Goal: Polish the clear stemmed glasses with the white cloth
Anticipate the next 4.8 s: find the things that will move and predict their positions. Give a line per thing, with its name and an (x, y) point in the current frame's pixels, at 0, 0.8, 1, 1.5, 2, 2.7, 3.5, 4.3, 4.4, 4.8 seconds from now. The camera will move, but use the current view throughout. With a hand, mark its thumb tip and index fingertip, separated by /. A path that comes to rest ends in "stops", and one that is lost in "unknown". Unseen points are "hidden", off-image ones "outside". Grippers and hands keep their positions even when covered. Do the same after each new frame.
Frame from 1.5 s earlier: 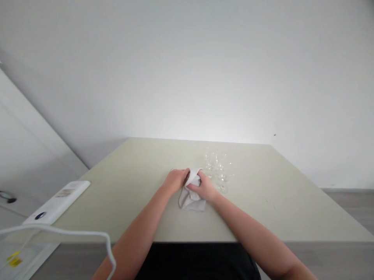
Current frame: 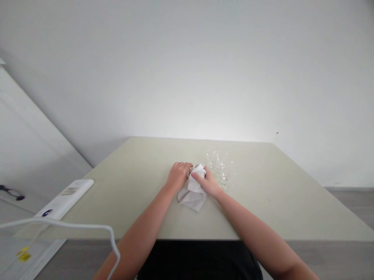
white cloth: (194, 191) (193, 187) (193, 173) (194, 185) (197, 194) (196, 195) (194, 192) (193, 193) (194, 193) (190, 190)
left hand: (191, 171)/(192, 169) (193, 177)/(194, 170) (192, 175)/(194, 166) (186, 166)/(191, 158) (188, 176)/(194, 172) (187, 175)/(190, 171) (189, 169)/(190, 167) (190, 171)/(189, 168) (190, 173)/(189, 170) (191, 169)/(192, 167)
right hand: (193, 175)/(195, 171) (190, 183)/(193, 173) (194, 182)/(190, 172) (197, 171)/(196, 170) (191, 180)/(195, 174) (189, 183)/(193, 173) (197, 169)/(193, 171) (193, 175)/(197, 173) (192, 178)/(196, 171) (195, 173)/(196, 168)

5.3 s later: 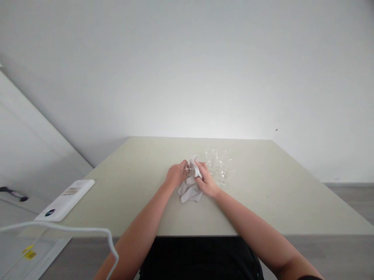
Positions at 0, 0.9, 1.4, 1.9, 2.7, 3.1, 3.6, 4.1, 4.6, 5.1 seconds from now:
white cloth: (192, 184) (191, 193) (191, 193) (191, 194) (190, 196) (189, 186) (194, 192) (195, 198) (193, 200) (192, 196)
clear stemmed glass: (189, 168) (192, 175) (192, 175) (193, 175) (192, 174) (185, 164) (191, 165) (191, 167) (191, 169) (189, 166)
left hand: (188, 170)/(187, 167) (191, 177)/(192, 175) (191, 177)/(192, 175) (190, 176)/(191, 175) (191, 177)/(192, 175) (191, 165)/(186, 160) (195, 167)/(193, 161) (191, 165)/(193, 159) (189, 168)/(193, 161) (192, 166)/(192, 158)
right hand: (197, 177)/(192, 164) (192, 180)/(193, 175) (193, 180)/(192, 174) (195, 179)/(193, 177) (197, 176)/(196, 180) (200, 167)/(194, 170) (188, 179)/(189, 179) (187, 182)/(189, 186) (186, 182)/(189, 187) (189, 179)/(190, 180)

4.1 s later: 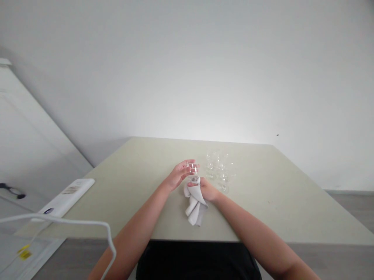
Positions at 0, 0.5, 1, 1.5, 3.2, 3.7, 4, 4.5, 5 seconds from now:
white cloth: (195, 201) (193, 203) (192, 199) (186, 194) (203, 200) (201, 225) stops
clear stemmed glass: (192, 170) (192, 172) (190, 168) (183, 166) (190, 167) (197, 174) (204, 179) (209, 181) (212, 180)
left hand: (193, 168)/(195, 162) (190, 170)/(195, 164) (194, 169)/(193, 161) (177, 157)/(183, 156) (188, 165)/(192, 158) (202, 180)/(199, 165) (207, 189)/(206, 174) (207, 190)/(210, 188) (206, 191)/(213, 192)
right hand: (188, 185)/(189, 189) (187, 185)/(190, 190) (189, 182)/(191, 183) (189, 189)/(190, 172) (194, 177)/(192, 184) (187, 218)/(188, 221) (188, 218)/(190, 221) (188, 217)/(189, 219) (189, 221)/(192, 222)

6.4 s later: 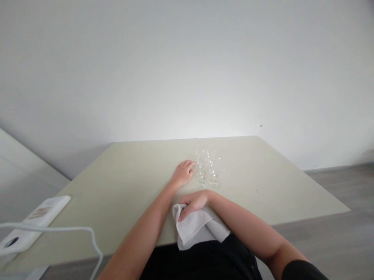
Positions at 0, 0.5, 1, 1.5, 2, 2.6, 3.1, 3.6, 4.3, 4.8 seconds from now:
white cloth: (196, 227) (194, 218) (194, 217) (194, 219) (194, 217) stops
bunch of clear stemmed glasses: (205, 159) (205, 159) (205, 159) (205, 159) (205, 159) (205, 159) (205, 159) (205, 159) (206, 158) (186, 157)
left hand: (191, 169)/(195, 163) (178, 176)/(180, 175) (178, 178)/(179, 177) (178, 179)/(179, 179) (179, 180)/(180, 179) (180, 179)/(181, 179) (180, 179)/(181, 179) (181, 178)/(181, 178) (201, 155)/(210, 149) (180, 152)/(184, 151)
right hand: (179, 222)/(182, 224) (178, 213)/(180, 209) (179, 210)/(180, 209) stops

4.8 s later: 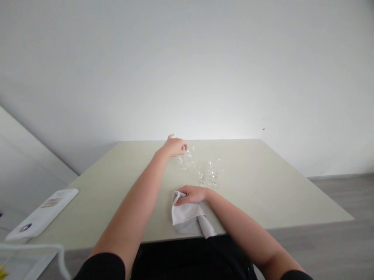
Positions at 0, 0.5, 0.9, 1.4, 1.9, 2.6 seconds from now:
bunch of clear stemmed glasses: (186, 157) (152, 164) stops
bunch of clear stemmed glasses: (210, 173) (210, 173) (210, 173) (210, 173) (197, 175) (138, 189)
left hand: (181, 153)/(185, 152) (147, 157)/(150, 156) (147, 157)/(151, 156) (207, 165)/(220, 167) (192, 167)/(197, 172) (131, 182)/(135, 182)

